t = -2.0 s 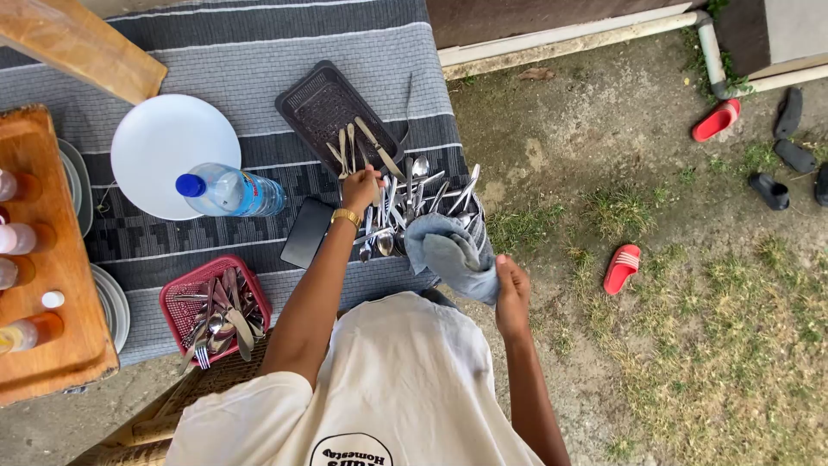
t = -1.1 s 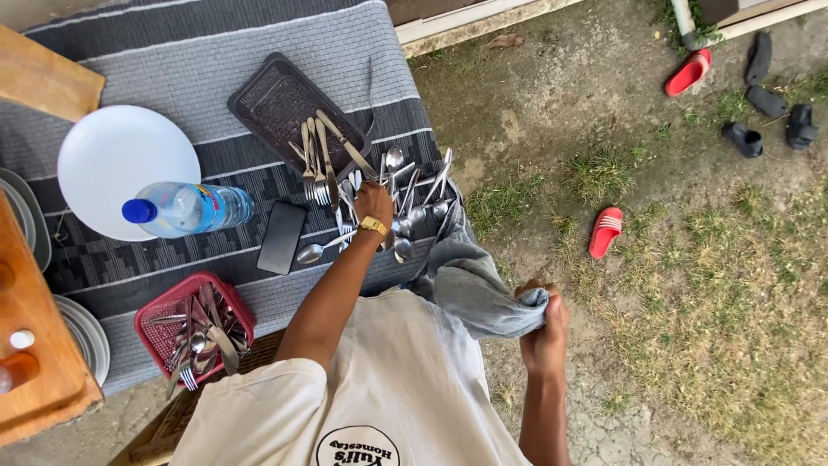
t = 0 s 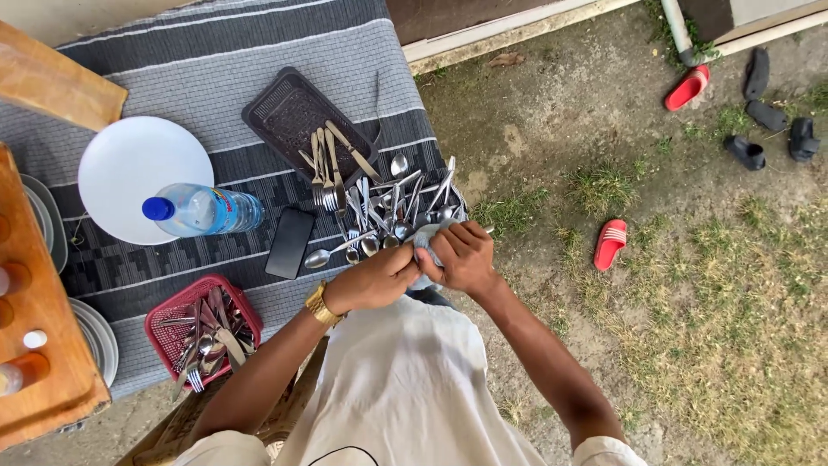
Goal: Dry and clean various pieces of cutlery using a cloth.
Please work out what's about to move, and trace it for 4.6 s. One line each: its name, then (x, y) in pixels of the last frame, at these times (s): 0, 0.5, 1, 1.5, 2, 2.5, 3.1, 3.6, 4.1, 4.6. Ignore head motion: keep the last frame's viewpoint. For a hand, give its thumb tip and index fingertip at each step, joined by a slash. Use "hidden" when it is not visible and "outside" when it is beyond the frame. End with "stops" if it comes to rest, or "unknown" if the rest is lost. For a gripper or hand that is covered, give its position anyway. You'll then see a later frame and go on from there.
blue-grey cloth: (430, 246) (426, 263) (435, 253) (537, 221) (400, 233) (448, 231) (483, 224) (485, 229) (509, 267) (480, 304)
steel table knife: (433, 251) (429, 255) (423, 260) (323, 145) (451, 189) (424, 228) (425, 257) (398, 272) (337, 149) (359, 158)
left hand: (418, 266)/(414, 265) (414, 272)/(414, 267) (391, 280)/(394, 281) (332, 206)/(351, 204) (446, 231)/(457, 211) (408, 223)/(419, 199) (404, 270)/(405, 271) (328, 299)/(339, 301) (333, 194)/(335, 193) (332, 138)/(334, 145)
right hand: (417, 249)/(439, 249) (421, 240)/(446, 244) (445, 238)/(470, 241) (629, 201)/(579, 193) (440, 227)/(454, 207) (435, 230)/(442, 218) (432, 240)/(456, 248) (536, 205)/(539, 212) (545, 220)/(533, 242) (525, 280)/(522, 290)

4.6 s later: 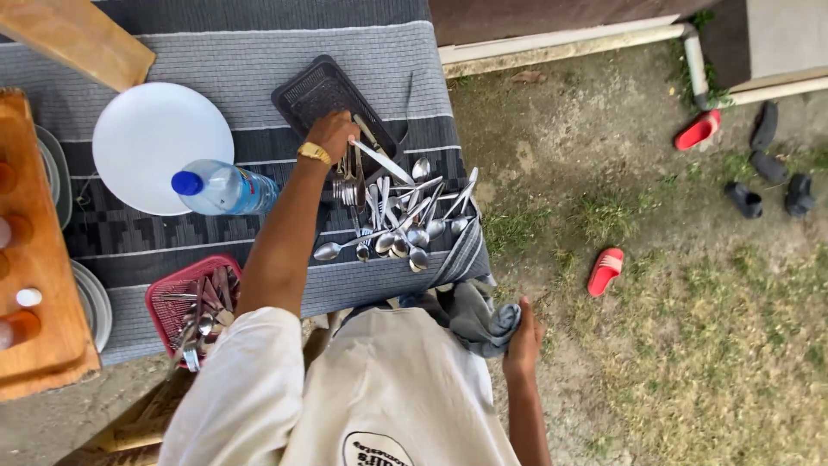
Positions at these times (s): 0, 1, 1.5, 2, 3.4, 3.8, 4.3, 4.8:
blue-grey cloth: (479, 320) (458, 291) (422, 262) (439, 267) (480, 250) (443, 238) (482, 242) (494, 267)
steel table knife: (375, 158) (365, 131) stops
steel spoon: (345, 245) (347, 238) (379, 236) (405, 233) (481, 229) (441, 240) (465, 261) (341, 155)
left hand: (351, 134)/(352, 141) (342, 251)/(343, 243) (410, 251)/(406, 245) (430, 248)/(424, 248) (440, 271)/(438, 274) (435, 265)/(422, 267) (439, 281)/(429, 283) (344, 180)/(342, 189)
right hand: (527, 302)/(522, 312) (489, 258)/(468, 257) (429, 261)/(424, 250) (436, 255)/(445, 260) (493, 225)/(500, 225) (436, 248)/(448, 224) (493, 229)/(524, 208) (538, 259)/(543, 247)

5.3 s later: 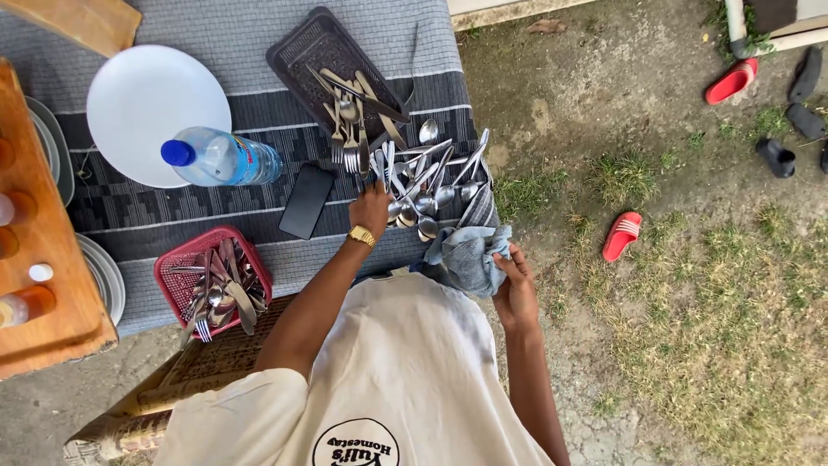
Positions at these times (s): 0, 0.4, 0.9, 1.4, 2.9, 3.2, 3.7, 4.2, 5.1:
blue-grey cloth: (471, 256) (462, 260) (460, 255) (464, 215) (474, 246) (446, 255) (437, 257) (478, 228) (488, 238)
steel spoon: hidden hidden (385, 168) (504, 261) (418, 167) (475, 195) (423, 158) (486, 212) (357, 158)
left hand: (392, 198)/(381, 190) (384, 193)/(380, 182) (400, 197)/(400, 186) (490, 251)/(506, 234) (433, 190)/(422, 187) (462, 227)/(453, 225) (423, 183)/(423, 183) (446, 238)/(445, 245) (351, 200)/(355, 205)
right hand: (499, 256)/(501, 242) (481, 259)/(484, 244) (482, 251)/(486, 235) (473, 237)/(488, 226) (509, 231)/(497, 218) (447, 241)/(445, 242) (447, 237)/(450, 254) (504, 211)/(492, 215) (543, 210)/(537, 207)

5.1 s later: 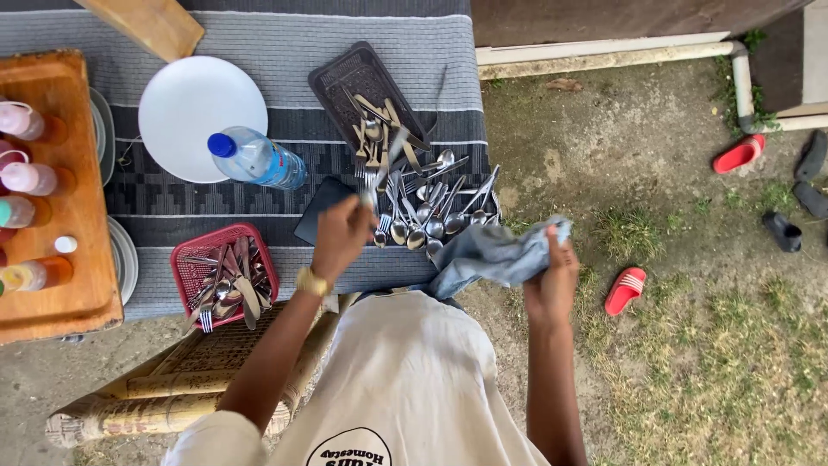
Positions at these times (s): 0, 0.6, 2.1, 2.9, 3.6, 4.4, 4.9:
blue-grey cloth: (498, 255) (477, 271) (462, 248) (452, 251) (441, 252) (459, 252) (469, 247)
steel spoon: (384, 166) (368, 118) stops
steel fork: hidden hidden (481, 203) (473, 207) (408, 187) (506, 207) (508, 226)
left hand: (371, 207)/(374, 212) (383, 166)/(386, 175) (445, 252)/(448, 260) (433, 254)/(429, 260) (417, 203)/(425, 200) (468, 221)/(453, 207) (458, 266)/(442, 271)
right hand: (553, 232)/(547, 229) (523, 253)/(505, 248) (465, 229)/(464, 239) (451, 243)/(451, 247) (425, 246)/(438, 258) (462, 242)/(460, 237) (502, 234)/(494, 229)

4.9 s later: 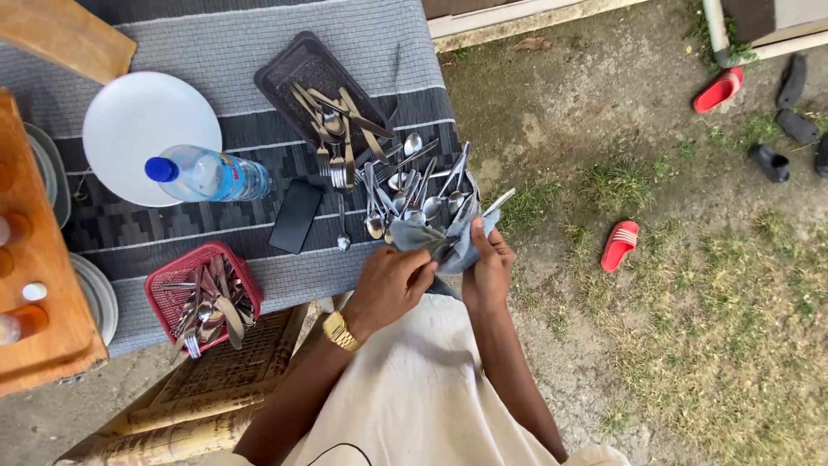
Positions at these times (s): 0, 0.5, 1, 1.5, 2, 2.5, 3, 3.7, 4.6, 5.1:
blue-grey cloth: (448, 242) (457, 252) (446, 258) (476, 269) (492, 280) (427, 251) (438, 246) (417, 259) (425, 262) (423, 267)
steel fork: (476, 220) (371, 233) (309, 145) (316, 147) stops
steel fork: hidden hidden hidden hidden (393, 174) (439, 196) (462, 180) (393, 193) (386, 197) (439, 199)
left hand: (435, 266)/(419, 273) (368, 251)/(368, 263) (320, 159)/(314, 167) (391, 183)/(392, 179) (395, 182)/(395, 178) (411, 232)/(409, 231) (432, 268)/(439, 262) (413, 212)/(421, 212) (389, 192)/(406, 188) (416, 209)/(428, 214)
right hand: (479, 224)/(471, 221) (515, 228)/(509, 224) (491, 241)/(486, 238) (539, 256)/(519, 242) (557, 279)/(533, 260) (431, 236)/(417, 235) (449, 219)/(441, 226) (409, 248)/(409, 245) (459, 236)/(441, 236) (430, 248)/(424, 246)

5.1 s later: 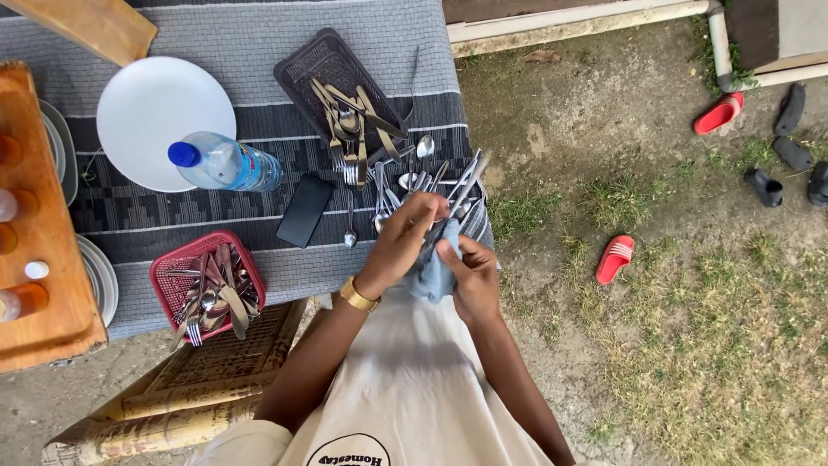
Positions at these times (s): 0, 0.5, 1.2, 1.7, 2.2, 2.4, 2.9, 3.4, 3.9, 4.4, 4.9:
blue-grey cloth: (435, 265) (444, 262) (462, 255) (491, 278) (504, 282) (501, 286) (501, 281) (463, 261) (428, 252) (438, 253) (459, 250)
steel fork: (458, 198) (475, 207) (401, 197) (337, 145) stops
steel spoon: (384, 212) (384, 212) (384, 212) (384, 212) (384, 212) (384, 212) (375, 209) (391, 228) (431, 203) (452, 204) (544, 183)
left hand: (433, 207)/(444, 212) (423, 255)/(428, 252) (365, 223)/(365, 224) (351, 169)/(339, 164) (370, 217)/(364, 198) (368, 204)/(355, 187) (369, 229)/(357, 221) (371, 268)/(377, 262) (416, 238)/(415, 234) (422, 239)/(421, 220) (452, 278)/(443, 240)
right hand: (443, 247)/(436, 245) (447, 242)/(443, 237) (532, 233)/(521, 226) (564, 268)/(540, 255) (571, 280)/(558, 264) (566, 289)/(553, 268) (552, 276)/(540, 257) (481, 248)/(470, 232) (444, 237)/(424, 222) (440, 244)/(429, 240) (490, 222)/(481, 210)

